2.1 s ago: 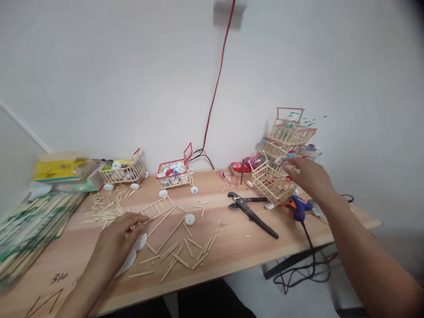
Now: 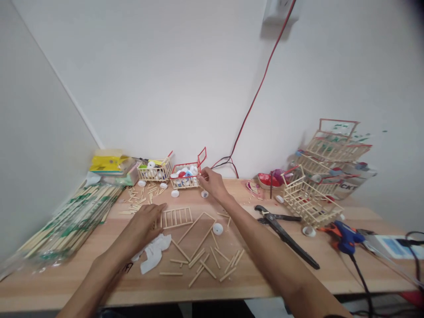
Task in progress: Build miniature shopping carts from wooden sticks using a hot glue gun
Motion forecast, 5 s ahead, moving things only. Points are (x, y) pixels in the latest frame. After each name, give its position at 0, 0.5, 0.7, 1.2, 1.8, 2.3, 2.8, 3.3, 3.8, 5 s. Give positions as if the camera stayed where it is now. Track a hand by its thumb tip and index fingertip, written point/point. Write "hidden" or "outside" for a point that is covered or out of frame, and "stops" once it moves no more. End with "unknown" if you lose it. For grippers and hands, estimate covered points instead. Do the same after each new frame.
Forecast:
ladder-like wooden stick panel: (177, 217) (192, 207) (207, 205) (230, 187) (225, 184) stops
white bottle cap wheel: (217, 229) (217, 229) (217, 229) (217, 229) (217, 229) (217, 229) (217, 229) (220, 225) (245, 187) hidden
rectangular wooden stick frame: (195, 237) (195, 237) (195, 237) (195, 237) (195, 237) (195, 237) (195, 237) (195, 237) (221, 208) (218, 204)
crumpled white tissue: (153, 252) (153, 252) (154, 251) (147, 240) stops
left hand: (159, 225)/(168, 207) (176, 214)/(181, 194) (191, 211)/(197, 192) (198, 197)/(202, 189) (195, 207)/(200, 208) (193, 204)/(195, 205) (196, 229)/(194, 210) (198, 224)/(198, 200) (210, 216)/(216, 193) (210, 218)/(218, 199)
right hand: (198, 177)/(200, 177) (215, 185)/(214, 188) (219, 196)/(217, 202) (237, 184)/(240, 188) (233, 181)/(236, 183) (238, 187)/(234, 186) (236, 201)/(232, 199) (223, 230)/(221, 221) (245, 190)/(243, 184) (201, 152)/(197, 148)

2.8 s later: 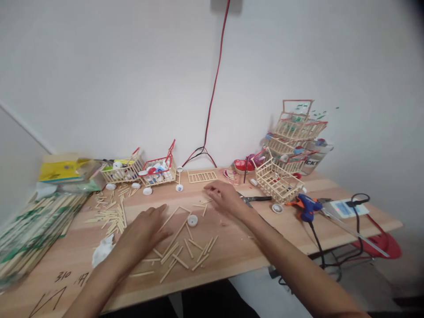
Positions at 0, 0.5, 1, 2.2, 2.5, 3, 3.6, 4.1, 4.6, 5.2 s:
white bottle cap wheel: (192, 220) (194, 217) (215, 176) hidden hidden hidden hidden hidden hidden hidden
rectangular wooden stick frame: (174, 227) (174, 227) (194, 201) (192, 197) (194, 193) (198, 191) (187, 186) (190, 189) (189, 189) (192, 192)
short wooden stick: hidden hidden hidden hidden hidden hidden (199, 204) (202, 205) (182, 194) (181, 197)
left hand: (168, 226)/(167, 206) (171, 220)/(170, 196) (184, 210)/(189, 186) (183, 212)/(191, 192) (186, 206)/(189, 184) (172, 186)/(175, 187) (171, 189)/(170, 189) (175, 190)/(175, 192) (179, 190)/(179, 197) (181, 191)/(179, 200)
right hand: (208, 192)/(205, 190) (197, 221)/(195, 213) (215, 180)/(213, 174) (161, 147)/(158, 142) (202, 180)/(201, 181) (214, 181)/(212, 189) (209, 202)/(206, 201) (205, 204)/(205, 205) (184, 195)/(184, 197) (183, 197)/(184, 199)

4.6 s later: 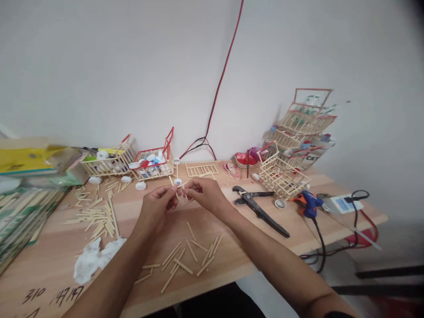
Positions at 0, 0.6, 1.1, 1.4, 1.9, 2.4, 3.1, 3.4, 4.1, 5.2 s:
rectangular wooden stick frame: (192, 185) (195, 188) (198, 190) (198, 189) (201, 192) (193, 192) (192, 207) stops
short wooden stick: (184, 191) (182, 193) (182, 195) (182, 196) (185, 198) (193, 190) (208, 192) (194, 202) (187, 190) (191, 196)
left hand: (181, 187)/(179, 195) (183, 187)/(180, 197) (183, 188)/(181, 197) (182, 189)/(181, 198) (184, 191)/(182, 198) (180, 188)/(178, 195) (181, 190)/(176, 193) (190, 194)/(190, 194) (183, 192)/(189, 192) (186, 197)/(191, 197)
right hand: (185, 191)/(185, 194) (183, 194)/(184, 196) (183, 194)/(185, 197) (183, 195)/(185, 198) (185, 196)/(186, 198) (193, 185)/(194, 187) (211, 197)/(208, 201) (197, 207)/(197, 215) (192, 195)/(194, 199) (196, 200)/(200, 214)

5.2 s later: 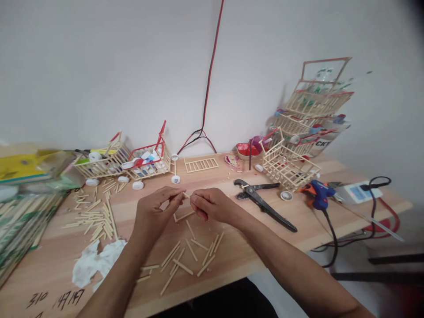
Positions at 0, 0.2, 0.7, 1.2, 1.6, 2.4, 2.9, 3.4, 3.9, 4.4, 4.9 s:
short wooden stick: (186, 195) (186, 195) (187, 198) (187, 198) (188, 197) (185, 200) (188, 199) (186, 203) (186, 207) (196, 186) (191, 192)
left hand: (180, 196)/(186, 196) (179, 197)/(186, 195) (179, 193)/(186, 191) (178, 198)/(185, 197) (179, 193)/(186, 196) (180, 197)/(182, 205) (181, 196)/(184, 206) (182, 197)/(182, 207) (180, 198)/(176, 209) (196, 204)/(195, 200) (188, 197)/(190, 204)
right hand: (192, 199)/(197, 214) (190, 199)/(198, 214) (190, 199)/(197, 213) (190, 199)/(197, 213) (193, 198)/(201, 211) (186, 210)/(194, 223) (193, 206)/(202, 221) (184, 211)/(194, 218) (187, 212)/(189, 225) (194, 187)/(196, 189) (188, 193)/(190, 194)

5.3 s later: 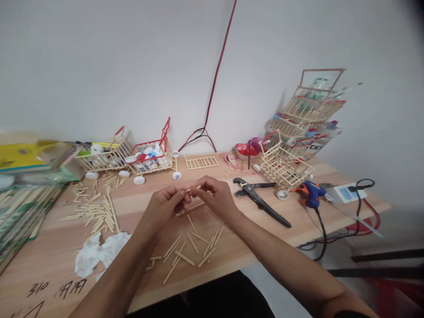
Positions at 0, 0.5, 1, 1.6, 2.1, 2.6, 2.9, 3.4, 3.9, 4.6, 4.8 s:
short wooden stick: (192, 189) (191, 189) (191, 188) (196, 192) (195, 192) (191, 188) (195, 184) (190, 186) (151, 166) (196, 188) (189, 183)
left hand: (190, 191)/(190, 201) (191, 191)/(191, 199) (184, 192)/(187, 199) (192, 197)/(193, 208) (189, 199)/(190, 209) (192, 192)/(190, 205) (203, 205)/(202, 206) (187, 192)/(187, 202) (158, 172)/(158, 180) (199, 195)/(194, 210) (193, 190)/(190, 198)
right hand: (191, 189)/(193, 191) (189, 190)/(192, 192) (190, 190)/(191, 193) (195, 182)/(198, 190) (197, 182)/(196, 189) (195, 183)/(192, 186) (199, 177)/(195, 183) (213, 165)/(212, 176) (196, 217)/(187, 218) (196, 183)/(196, 191) (220, 173)/(219, 190)

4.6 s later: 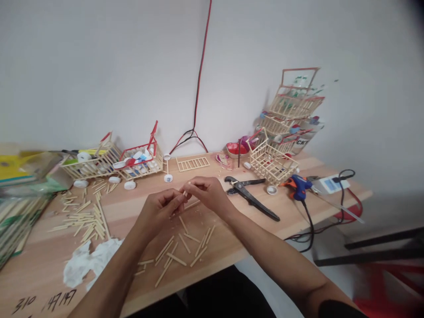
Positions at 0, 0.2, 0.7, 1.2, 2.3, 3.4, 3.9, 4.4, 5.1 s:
empty wooden stick cart with white wheels: (274, 164) (274, 164) (274, 164) (272, 158) hidden (318, 155) stops
short wooden stick: (185, 190) (177, 186) (170, 179) (173, 176) (173, 181) hidden (176, 182) (177, 184) (183, 181)
blue hot glue gun: (299, 186) (299, 186) (299, 186) (299, 186) (299, 186) (299, 186) (299, 181) (321, 179) (201, 157)
left hand: (187, 196)/(183, 211) (181, 192)/(179, 200) (176, 188)/(176, 191) (178, 191)/(175, 191) (180, 192)/(173, 190) unknown
right hand: (184, 185)/(185, 193) (207, 174)/(207, 190) (323, 193)/(315, 207) (279, 175)/(276, 173) unknown

